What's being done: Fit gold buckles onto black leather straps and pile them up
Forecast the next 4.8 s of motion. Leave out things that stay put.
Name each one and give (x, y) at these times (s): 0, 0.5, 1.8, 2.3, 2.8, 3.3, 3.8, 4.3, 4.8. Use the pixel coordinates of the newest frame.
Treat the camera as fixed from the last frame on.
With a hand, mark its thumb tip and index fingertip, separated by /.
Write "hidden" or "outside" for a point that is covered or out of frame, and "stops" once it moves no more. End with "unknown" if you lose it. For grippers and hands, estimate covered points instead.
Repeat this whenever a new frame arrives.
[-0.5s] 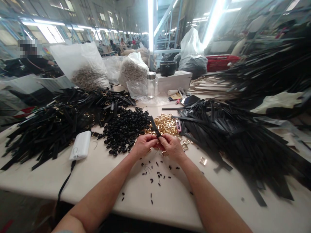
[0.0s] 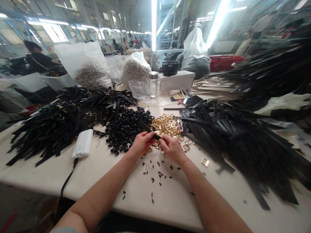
black leather strap with gold buckle: (151, 132) (150, 130) (151, 130) (145, 125) hidden hidden hidden hidden hidden
black leather strap: hidden hidden hidden hidden hidden hidden (187, 119) (171, 123) (158, 140)
left hand: (155, 132)/(154, 134) (155, 133)/(158, 135) (158, 135)/(158, 135) (143, 121)/(140, 125) (122, 109)/(117, 104) (148, 135)/(149, 128) (150, 134)/(151, 130) (148, 132)/(149, 126) (150, 132)/(151, 127)

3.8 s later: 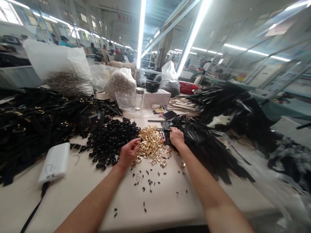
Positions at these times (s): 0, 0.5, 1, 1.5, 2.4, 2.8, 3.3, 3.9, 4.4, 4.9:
black leather strap: (168, 130) (157, 134) (147, 149) (156, 137) (149, 151) (151, 152) (156, 153) (165, 140) stops
small black leather scraps: (148, 181) (148, 181) (148, 181) (148, 181) (148, 181) (148, 181) (148, 181) (148, 181) (148, 181) (171, 185)
left hand: (140, 145)/(140, 140) (139, 143)/(138, 137) (141, 143)/(140, 138) (146, 147)/(143, 145) (146, 146)/(143, 145) (147, 146)/(144, 143) (150, 153)/(151, 152) (133, 151)/(139, 156) (138, 167)/(143, 166) (175, 175)/(180, 178)
right hand: (171, 132)/(169, 129) (163, 137)/(160, 137) (153, 149)/(151, 148) (157, 145)/(153, 145) (154, 149)/(154, 151) (148, 153)/(148, 152) (151, 152)/(151, 154) (164, 141)/(164, 141) (164, 140)/(165, 140) (165, 139)/(166, 139)

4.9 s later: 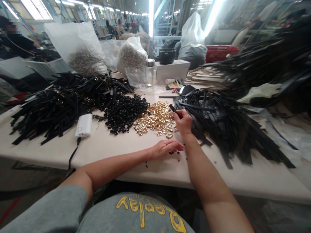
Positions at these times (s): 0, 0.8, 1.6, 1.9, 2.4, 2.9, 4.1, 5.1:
black leather strap: (176, 112) (172, 114) (160, 124) (160, 125) (160, 125) (163, 123) (159, 124) (158, 124)
small black leather scraps: (173, 153) hidden (165, 158) stops
left hand: (176, 144)/(183, 148) (182, 175)/(185, 164) (152, 121)/(149, 121) (152, 122)/(150, 122) (150, 120)/(150, 118) (137, 118)/(139, 118) (153, 120)/(151, 120) (148, 121)/(147, 121)
right hand: (174, 113)/(175, 113) (171, 115)/(172, 116) (156, 126)/(156, 123) (154, 126)/(154, 124) (156, 125)/(157, 127) (158, 123)/(160, 126) (157, 123)/(158, 126) (156, 124)/(158, 126)

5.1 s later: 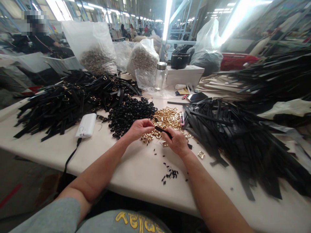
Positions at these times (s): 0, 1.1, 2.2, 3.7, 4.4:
gold buckle: hidden (156, 126) (159, 132) (157, 128) (159, 130)
left hand: (155, 129)/(153, 128) (157, 129)/(157, 127) (162, 131)/(159, 133) (158, 129)/(155, 132) (160, 131)/(158, 128)

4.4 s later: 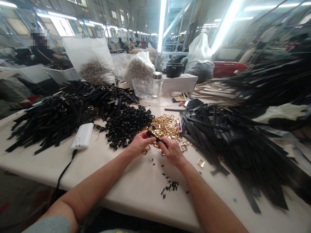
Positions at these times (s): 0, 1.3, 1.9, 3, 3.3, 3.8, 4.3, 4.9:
black leather strap: (157, 139) (154, 137) (153, 136) (160, 143) (162, 143) (159, 147) (158, 150) (161, 134)
gold buckle: (156, 139) (158, 139) (158, 139) (159, 141) (160, 141) (160, 141) (161, 145) (158, 141)
left hand: (157, 140)/(156, 137) (158, 141)/(155, 139) (157, 138)/(155, 138) (159, 142)/(161, 137) (159, 142)/(158, 140) (161, 147)/(160, 140) (158, 149)/(158, 148) (158, 141)/(155, 142)
right hand: (159, 142)/(160, 148) (159, 142)/(162, 149) (159, 142)/(162, 148) (159, 143)/(160, 148) (159, 144)/(160, 150) (162, 140)/(167, 148) (162, 139)/(166, 144) (157, 142)/(162, 143)

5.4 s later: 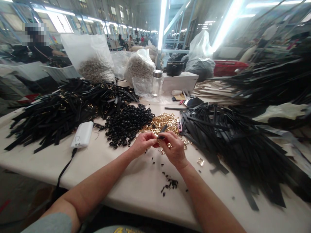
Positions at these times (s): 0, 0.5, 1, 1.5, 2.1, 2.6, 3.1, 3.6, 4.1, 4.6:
black leather strap: (163, 131) (164, 131) (160, 130) (168, 121) (150, 127) (161, 120) (163, 120) (160, 125) (156, 126) (156, 129)
left hand: (160, 140)/(157, 142) (162, 141)/(158, 142) (160, 140)/(157, 141) (162, 141)/(158, 143) (158, 140)/(157, 140) (146, 127)/(149, 127) (148, 124)/(151, 125) (155, 133)/(153, 135) (156, 134)/(153, 134) (159, 140)/(157, 138)
right hand: (161, 139)/(158, 138) (162, 137)/(161, 141) (158, 138)/(156, 142) (160, 137)/(157, 135) (157, 142)/(155, 145) (165, 135)/(163, 139) (165, 135)/(164, 139) (163, 137)/(163, 142) (160, 139)/(159, 144) (159, 141)/(159, 147)

